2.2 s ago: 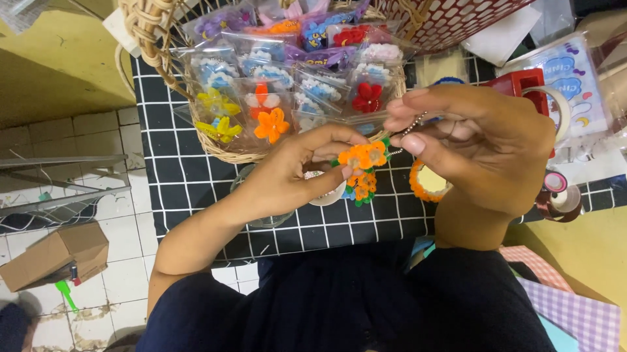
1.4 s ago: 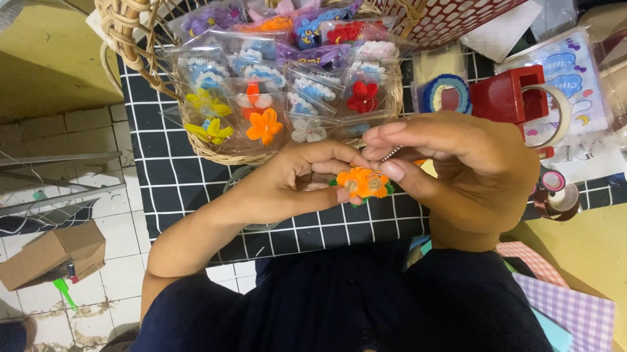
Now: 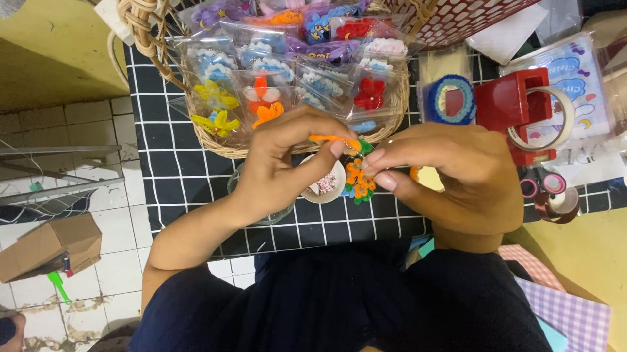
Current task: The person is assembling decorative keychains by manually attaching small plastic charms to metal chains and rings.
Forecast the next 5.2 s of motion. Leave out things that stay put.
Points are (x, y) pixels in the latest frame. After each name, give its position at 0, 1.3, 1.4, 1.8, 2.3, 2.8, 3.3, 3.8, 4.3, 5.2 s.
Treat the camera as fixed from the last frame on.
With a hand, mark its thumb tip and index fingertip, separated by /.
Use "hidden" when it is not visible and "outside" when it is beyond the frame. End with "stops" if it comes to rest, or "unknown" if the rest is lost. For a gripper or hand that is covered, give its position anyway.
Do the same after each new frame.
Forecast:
orange flower charm with green leaves: (343, 144) (346, 157) (346, 157) (345, 156) (334, 166) (339, 159) (336, 163) (343, 185) (347, 188) (340, 183)
left hand: (341, 144)/(352, 139) (304, 195)/(310, 210) (305, 195)/(307, 209) (297, 188)/(339, 168) (339, 169)/(316, 177) (332, 160)/(336, 152) (330, 172)/(330, 183) (338, 203)/(341, 217) (344, 206)/(350, 220) (314, 193)/(330, 173)
right hand: (378, 174)/(375, 161) (355, 172)/(357, 168) (355, 170)/(359, 171) (347, 162)/(346, 167) (350, 164)/(351, 161) (353, 151)/(360, 150) (354, 168)/(356, 167) (363, 184)/(357, 196) (366, 201)/(361, 208) (350, 187)/(355, 198)

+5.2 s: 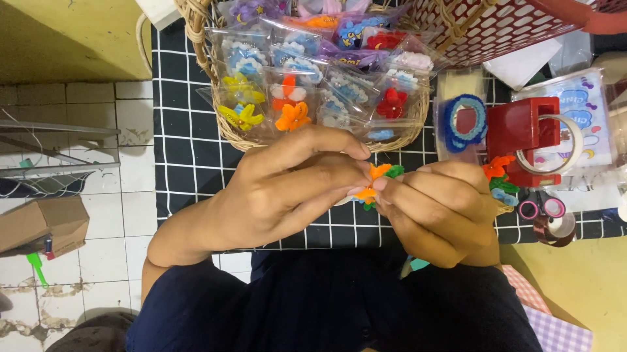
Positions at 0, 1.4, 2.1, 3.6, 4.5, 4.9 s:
orange flower charm with green leaves: (374, 182) (353, 154) (352, 122) (365, 113) (337, 152) (337, 155)
short metal ball chain: hidden (368, 160) (364, 144) (371, 132) (368, 148) (369, 149)
left hand: (352, 188)/(368, 171) (339, 146)/(341, 149) (340, 121)/(341, 120) (361, 134)/(367, 126) (365, 148)/(361, 141) (363, 151)/(359, 144)
right hand: (380, 187)/(384, 199) (394, 167)/(389, 160) (371, 165)/(374, 150) (370, 135)/(380, 132) (364, 155)/(378, 146) (365, 157)/(381, 146)

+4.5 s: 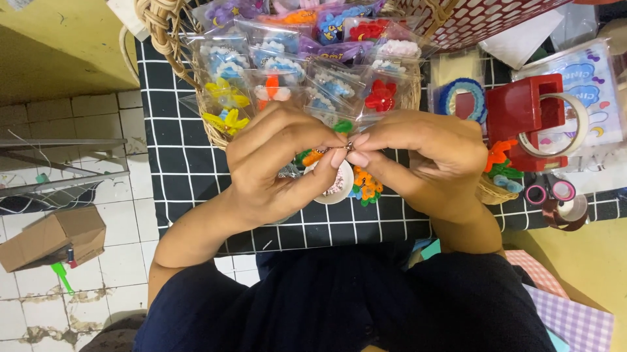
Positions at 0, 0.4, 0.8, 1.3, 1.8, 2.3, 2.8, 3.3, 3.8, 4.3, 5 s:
orange flower charm with green leaves: (317, 154) (316, 158) (316, 157) (315, 155) (349, 128) (345, 153) (356, 159) (358, 155) (367, 175) (378, 181) (369, 175)
short metal ball chain: (349, 147) (350, 148) (350, 149) (350, 147) (352, 146) (357, 146) (356, 133) (379, 146) (381, 165) (392, 157) hidden
left hand: (343, 148)/(340, 141) (342, 151)/(337, 144) (346, 151)/(341, 144) (344, 146)/(346, 135) (340, 143)/(345, 137) (346, 144)/(351, 138) (365, 168)/(374, 113) (356, 159)/(374, 104) (360, 177)/(387, 131) (376, 188)/(394, 132) (305, 147)/(283, 99)
right hand: (347, 153)/(360, 143) (349, 156)/(363, 143) (347, 161)/(361, 146) (352, 154)/(358, 143) (360, 143)/(357, 142) (366, 144)/(363, 135) (372, 136)/(367, 132) (392, 127)/(379, 139) (410, 170)/(390, 171) (394, 175)/(399, 159) (386, 175)/(376, 163)

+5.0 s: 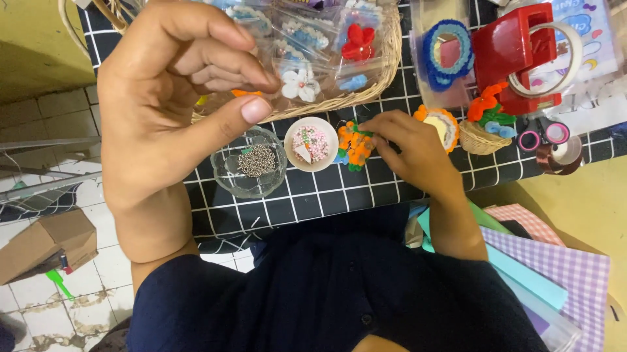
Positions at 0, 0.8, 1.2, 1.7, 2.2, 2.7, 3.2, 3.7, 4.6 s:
clear plastic bag: hidden hidden hidden hidden hidden hidden (459, 70) (392, 62) (392, 57)
left hand: (275, 101)/(240, 41) (242, 97)/(222, 44) (239, 98)/(222, 50) (251, 98)/(233, 50) (260, 109)/(240, 56) (266, 108)/(249, 59) (276, 103)/(266, 62) (356, 142)/(367, 72) (343, 123)/(352, 103)
right hand: (375, 139)/(363, 127) (472, 116)/(467, 110) (469, 112)/(459, 97) (465, 99)/(462, 97) (473, 95)/(482, 85) (445, 120)/(441, 115) (518, 64)/(495, 46) (406, 48)/outside (474, 28)/outside

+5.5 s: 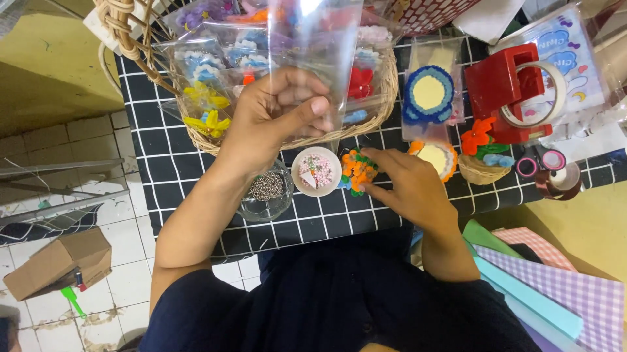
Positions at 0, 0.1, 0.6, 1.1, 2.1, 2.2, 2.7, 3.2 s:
orange flower charm with green leaves: (359, 167) (359, 167) (381, 168) (370, 145) (435, 76) (448, 84) (392, 96) (392, 89)
clear plastic bag: (312, 61) (313, 58) (315, 68) (295, 58) (254, 78) (253, 69) (241, 74) (252, 65)
left hand: (324, 107)/(324, 91) (325, 109)/(327, 94) (331, 139)/(330, 86) (341, 125)/(330, 92) (319, 122)/(316, 103) (313, 117)/(310, 101) (298, 107)/(297, 96) (300, 107)/(299, 100)
right hand: (359, 186)/(363, 151) (361, 185)/(360, 155) (382, 173)/(387, 171) (381, 144)/(371, 142) (460, 90)/(451, 68) (463, 98)/(474, 72) (403, 119)/(416, 95) (402, 113)/(422, 92)

